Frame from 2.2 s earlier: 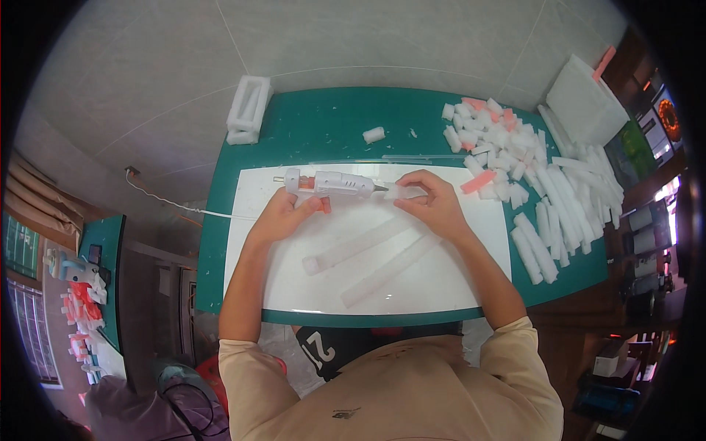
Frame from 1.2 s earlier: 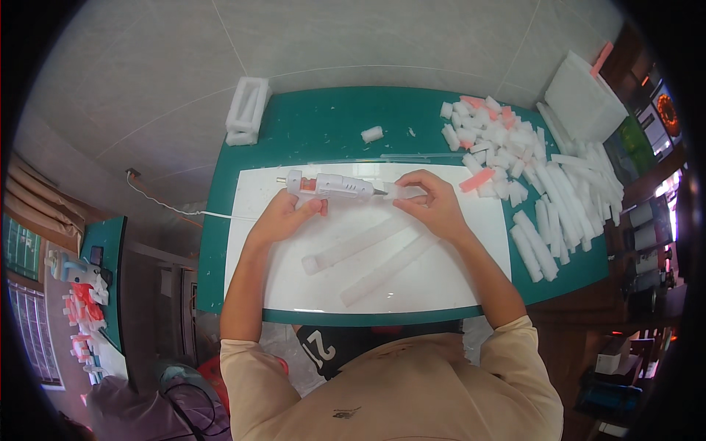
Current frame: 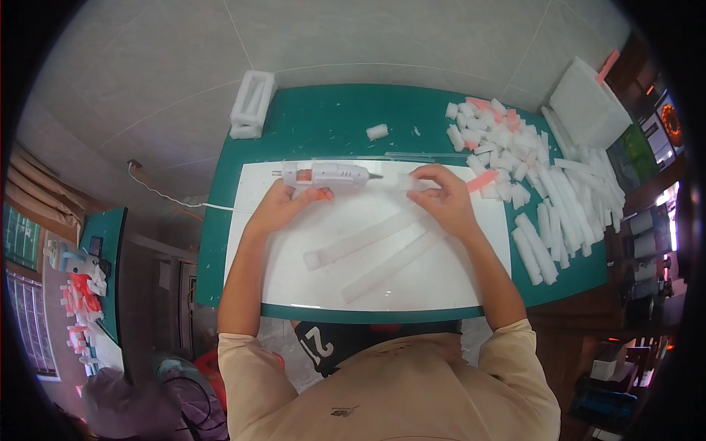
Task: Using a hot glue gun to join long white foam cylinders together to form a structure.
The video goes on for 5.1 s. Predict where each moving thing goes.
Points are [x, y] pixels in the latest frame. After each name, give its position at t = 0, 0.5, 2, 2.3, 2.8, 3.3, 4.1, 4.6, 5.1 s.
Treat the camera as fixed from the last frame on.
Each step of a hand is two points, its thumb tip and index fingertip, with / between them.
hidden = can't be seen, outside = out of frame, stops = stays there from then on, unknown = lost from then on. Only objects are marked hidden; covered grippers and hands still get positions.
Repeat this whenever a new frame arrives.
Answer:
white hot glue gun: [324, 174] [307, 152] [313, 153] [313, 152] [308, 150] [304, 149] [247, 189] [253, 190] [253, 196]
small white foam block: [410, 183] [447, 197] [436, 196] [435, 197] [434, 198] [434, 199] [432, 199] stops
long white foam strip with end block: [362, 238] [362, 238] [362, 232] [363, 230] [365, 229] [367, 227] stops
left hand: [316, 191]/[325, 189] [304, 168]/[310, 169] [309, 171]/[314, 169] [308, 170]/[314, 170] [302, 166]/[309, 167] [303, 167]/[306, 158] [241, 206]/[234, 189] [240, 216]/[239, 196] [273, 239]/[279, 212]
right hand: [414, 196]/[413, 178] [458, 204]/[449, 188] [448, 202]/[434, 190] [446, 201]/[430, 190] [444, 202]/[432, 193] [444, 203]/[433, 194] [441, 205]/[431, 195] stops

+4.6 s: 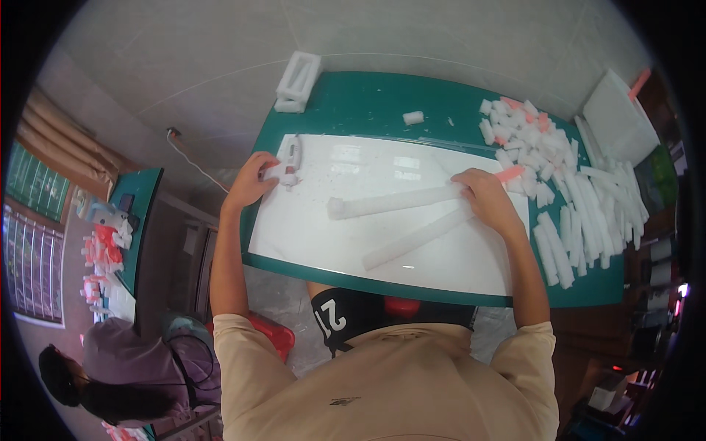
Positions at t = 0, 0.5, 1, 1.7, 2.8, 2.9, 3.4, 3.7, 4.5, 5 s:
left hand: [274, 184]/[275, 165] [303, 204]/[312, 179] [325, 219]/[330, 202] [319, 219]/[317, 207] stops

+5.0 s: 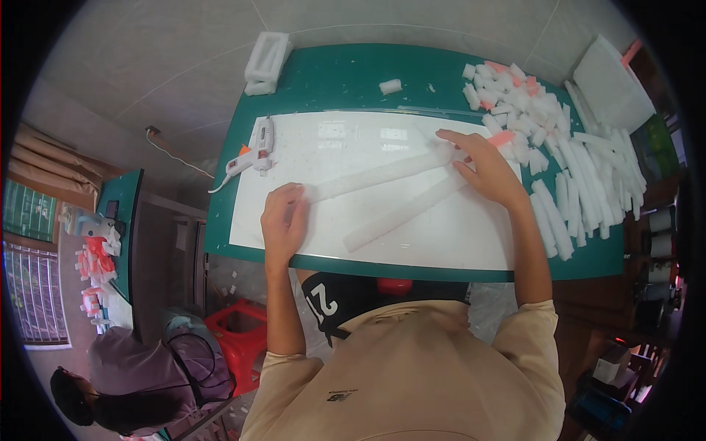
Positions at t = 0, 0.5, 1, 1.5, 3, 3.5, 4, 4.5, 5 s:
white hot glue gun: [261, 147] [261, 147] [261, 147] [261, 147] [235, 161] [257, 185] [265, 182] [265, 181] [295, 218]
long plain white foam strip: [406, 212] [408, 211] [403, 211] [407, 210] [378, 188] [391, 200] [394, 205] [397, 206] [431, 169]
left hand: [301, 203]/[300, 191] [307, 201]/[300, 185] [309, 201]/[299, 183] [308, 201]/[299, 183] [234, 209]/[247, 167] [257, 211]/[266, 177] [264, 208]/[274, 183] [264, 206]/[275, 184] [285, 241]/[291, 213]
right hand: [460, 164]/[443, 139] [440, 212]/[427, 194] [424, 201]/[415, 187] [416, 215]/[408, 198] [406, 204]/[392, 178] [408, 194]/[386, 186] [409, 201]/[388, 193] [414, 201]/[393, 194] [441, 172]/[418, 152]

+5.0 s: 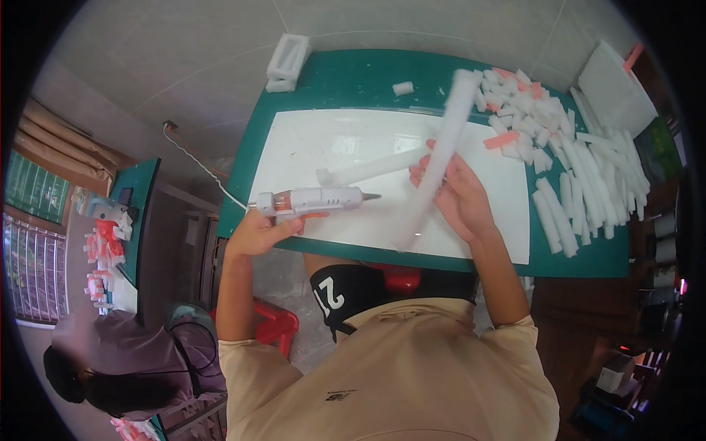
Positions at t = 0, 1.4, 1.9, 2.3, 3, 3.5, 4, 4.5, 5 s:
white hot glue gun: [311, 201] [331, 207] [239, 177] [274, 168] [273, 178] stops
long plain white foam strip: [440, 160] [460, 164] [541, 132] [542, 120] [542, 120] [540, 106] [533, 102] [511, 91] [496, 85]
left hand: [300, 222]/[307, 198] [317, 226]/[324, 223] [249, 197]/[244, 181] [267, 190]/[261, 170] [261, 203]/[261, 181] [250, 198]/[256, 176] [256, 189]/[255, 175] [336, 206]/[317, 168] [333, 199]/[318, 168]
right hand: [449, 164]/[429, 146] [479, 159]/[466, 139] [562, 132]/[555, 108] [556, 123]/[554, 101] [553, 126]/[550, 103] [548, 113]/[547, 90] [537, 111]/[537, 90] [515, 98]/[508, 79] [498, 96]/[491, 78]

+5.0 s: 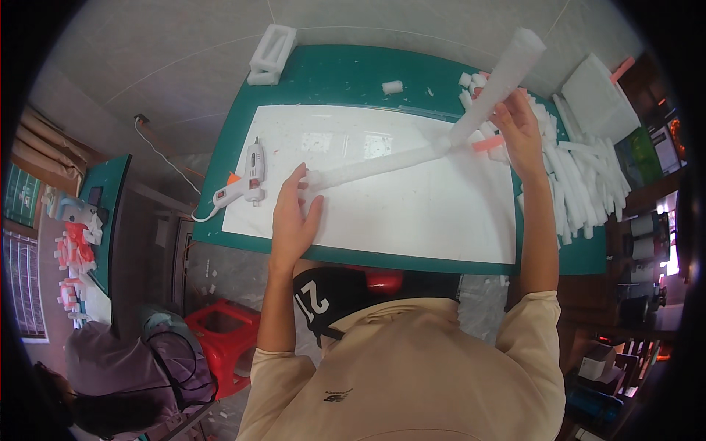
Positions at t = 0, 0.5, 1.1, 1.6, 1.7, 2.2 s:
long plain white foam strip: [494, 90] [481, 91] [386, 146] [382, 153] stops
right hand: [497, 102]/[489, 83] [483, 107]/[474, 86] [406, 150]/[389, 134] [398, 157]/[381, 142] [397, 157]/[381, 142] [393, 160]/[379, 146]

